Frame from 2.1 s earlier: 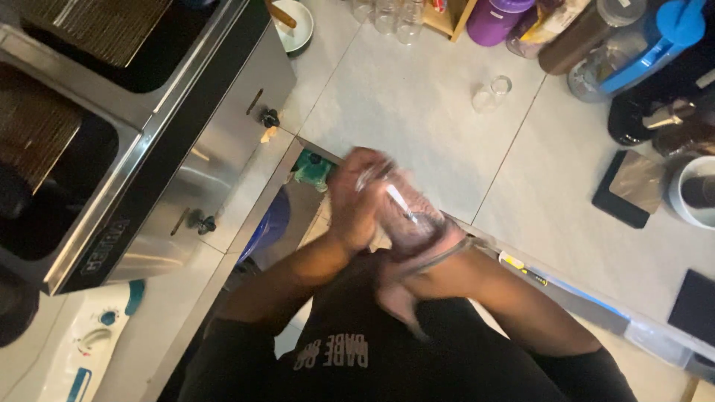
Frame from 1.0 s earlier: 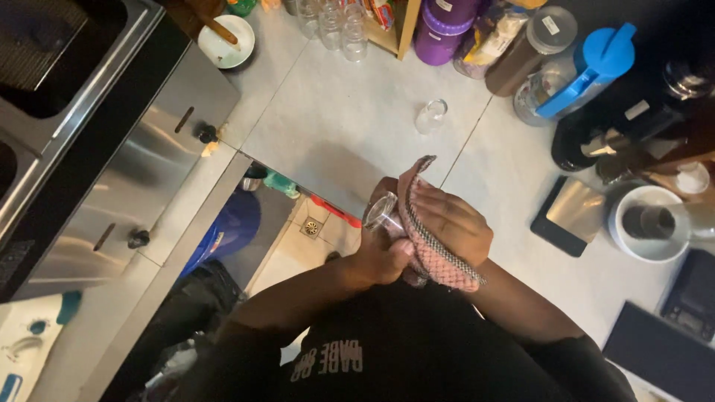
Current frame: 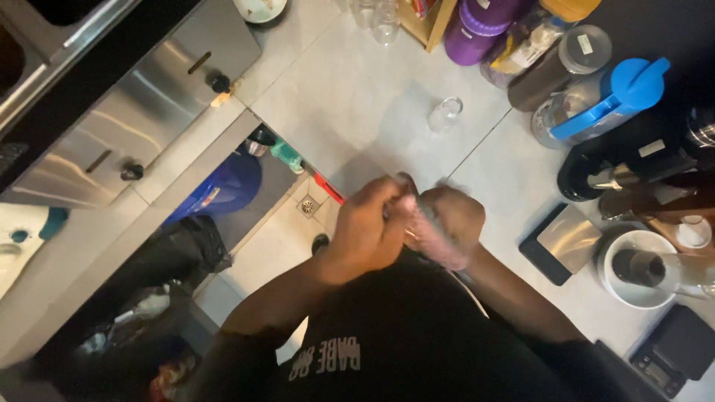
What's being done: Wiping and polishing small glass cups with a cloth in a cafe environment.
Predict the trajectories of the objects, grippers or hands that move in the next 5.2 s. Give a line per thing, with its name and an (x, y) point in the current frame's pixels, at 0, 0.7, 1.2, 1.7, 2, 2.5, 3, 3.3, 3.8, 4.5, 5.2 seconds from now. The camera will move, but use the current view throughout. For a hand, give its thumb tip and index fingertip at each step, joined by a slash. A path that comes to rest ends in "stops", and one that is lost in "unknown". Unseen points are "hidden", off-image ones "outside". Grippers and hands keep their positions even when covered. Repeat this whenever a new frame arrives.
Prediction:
small clear glass cup: (408, 220) hidden hidden (317, 316) (371, 378) (380, 353) (372, 366) (361, 376) (337, 395) outside outside
pink cleaning cloth: (433, 232) (279, 255) (261, 304) (366, 319) outside (431, 377) outside (359, 369) outside outside outside
left hand: (409, 206)/(404, 198) (275, 198)/(308, 201) (278, 322)/(310, 296) (322, 371)/(361, 298) (360, 386)/(410, 345) outside/(392, 335) (381, 373)/(405, 343) (353, 377)/(397, 339) outside outside/(139, 395) outside
right hand: (410, 207)/(420, 200) (254, 274)/(258, 201) (268, 308)/(261, 296) (338, 335)/(359, 303) outside/(399, 341) (427, 387)/(420, 350) outside/(426, 370) (373, 396)/(426, 341) outside/(396, 366) outside/(145, 348) outside/(174, 364)

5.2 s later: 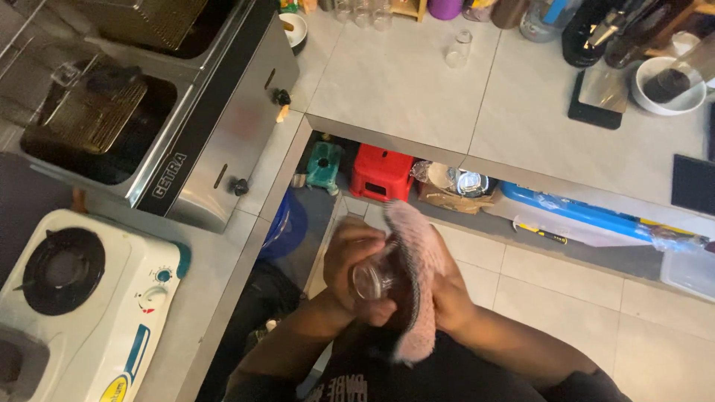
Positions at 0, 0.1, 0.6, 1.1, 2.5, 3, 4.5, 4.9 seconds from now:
small clear glass cup: (378, 277) (389, 268) (413, 216) (483, 152) (479, 35) (479, 14) (505, 74) (524, 69)
pink cleaning cloth: (416, 279) (427, 275) (444, 209) (505, 177) (500, 58) (500, 61) (533, 94) (559, 65)
left hand: (402, 298)/(379, 242) (395, 283)/(383, 238) (399, 209)/(410, 192) (477, 149)/(476, 134) (478, 25)/(473, 28) (483, 6)/(480, 8) (494, 62)/(502, 64) (524, 60)/(518, 57)
right hand: (422, 266)/(404, 220) (437, 273)/(424, 219) (455, 214)/(463, 176) (496, 165)/(489, 142) (482, 55)/(484, 43) (483, 47)/(491, 47) (540, 147)/(536, 69) (559, 75)/(558, 45)

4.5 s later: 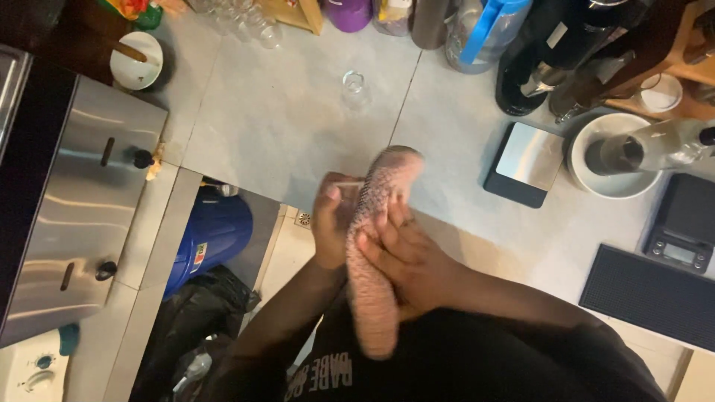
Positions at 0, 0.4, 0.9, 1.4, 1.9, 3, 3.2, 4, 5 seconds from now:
small clear glass cup: (351, 207) (347, 237) (259, 294) hidden hidden (363, 345) (402, 359) hidden (167, 347)
pink cleaning cloth: (374, 248) (376, 256) (289, 316) (215, 347) (213, 317) (391, 372) (429, 366) (260, 375) (164, 389)
left hand: (335, 194)/(353, 188) (339, 234)/(348, 210) (252, 293)/(265, 263) (222, 342)/(248, 311) (255, 320)/(274, 274) (350, 352)/(367, 271) (368, 358)/(409, 300) (238, 348)/(279, 284) (118, 369)/(236, 312)
right hand: (377, 315)/(369, 230) (366, 280)/(387, 214) (281, 314)/(283, 271) (224, 338)/(214, 307) (223, 370)/(248, 284) (427, 390)/(420, 266) (459, 361)/(438, 256) outside/(307, 329) outside/(223, 330)

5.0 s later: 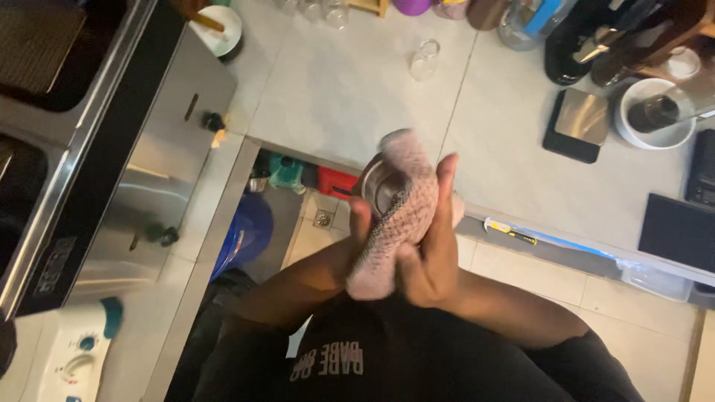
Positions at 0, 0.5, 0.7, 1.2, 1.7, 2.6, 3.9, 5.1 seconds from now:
small clear glass cup: (385, 190) (491, 145) (491, 153) (490, 168) (416, 178) (403, 148) (525, 130) (374, 170)
pink cleaning cloth: (400, 214) (516, 126) (508, 159) (494, 157) (437, 166) (430, 165) (514, 155) (393, 180)
left hand: (359, 196)/(437, 165) (433, 121)/(486, 116) (435, 127)/(502, 137) (496, 163)/(482, 161) (384, 152)/(406, 158) (391, 140)/(391, 123) (517, 126)/(503, 116) (371, 178)/(359, 142)
right hand: (417, 236)/(461, 152) (511, 140)/(544, 77) (534, 114)/(499, 97) (519, 209)/(508, 203) (463, 201)/(441, 194) (420, 145)/(419, 148) (505, 145)/(513, 134) (372, 186)/(390, 162)

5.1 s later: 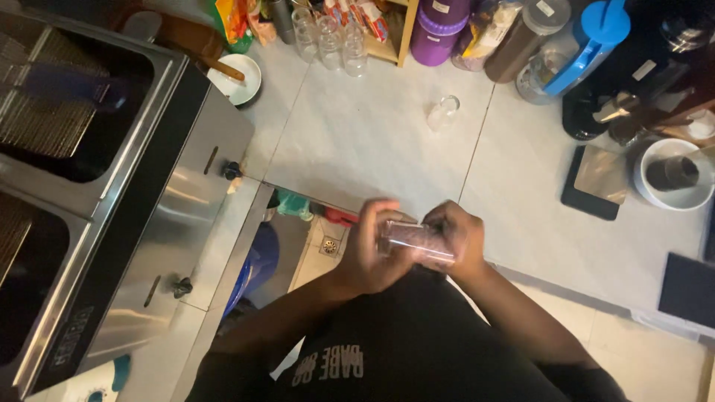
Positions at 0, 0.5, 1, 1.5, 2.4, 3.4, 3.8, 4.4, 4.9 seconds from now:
small clear glass cup: (418, 242) (388, 251) (449, 238) hidden hidden (431, 260) (448, 244) (493, 234) (529, 226)
pink cleaning cloth: (429, 241) (401, 269) (454, 254) (516, 243) (507, 248) (453, 236) (457, 240) (542, 200) (588, 194)
left hand: (415, 252)/(402, 212) (386, 208)/(413, 213) (457, 256)/(462, 231) (490, 244)/(495, 225) (499, 270)/(517, 215) (443, 283)/(424, 227) (434, 224)/(443, 229) (556, 247)/(532, 198) (535, 237)/(527, 197)
right hand: (407, 247)/(425, 223) (406, 270)/(401, 228) (458, 254)/(478, 216) (525, 237)/(522, 196) (513, 284)/(512, 227) (468, 265)/(425, 227) (446, 278)/(461, 221) (539, 237)/(538, 194) (634, 233)/(593, 138)

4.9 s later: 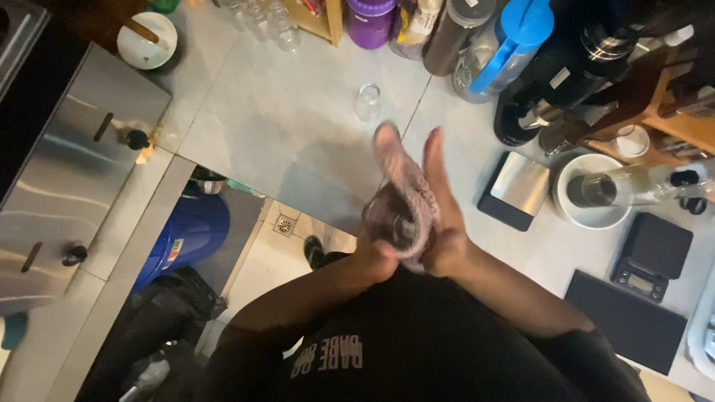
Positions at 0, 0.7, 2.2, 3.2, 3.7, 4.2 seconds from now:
small clear glass cup: (393, 223) hidden hidden (355, 283) (363, 267) (372, 248)
pink cleaning cloth: (408, 195) (381, 269) (264, 298) (379, 262) (377, 261) (388, 219)
left hand: (386, 234)/(405, 194) (381, 268)/(415, 219) (247, 295)/(271, 288) (354, 279)/(363, 267) (364, 258)/(374, 239) (365, 260)/(358, 207)
right hand: (428, 240)/(432, 139) (366, 292)/(353, 224) (275, 282)/(264, 269) (411, 249)/(370, 249) (414, 276)/(381, 204) (392, 255)/(375, 189)

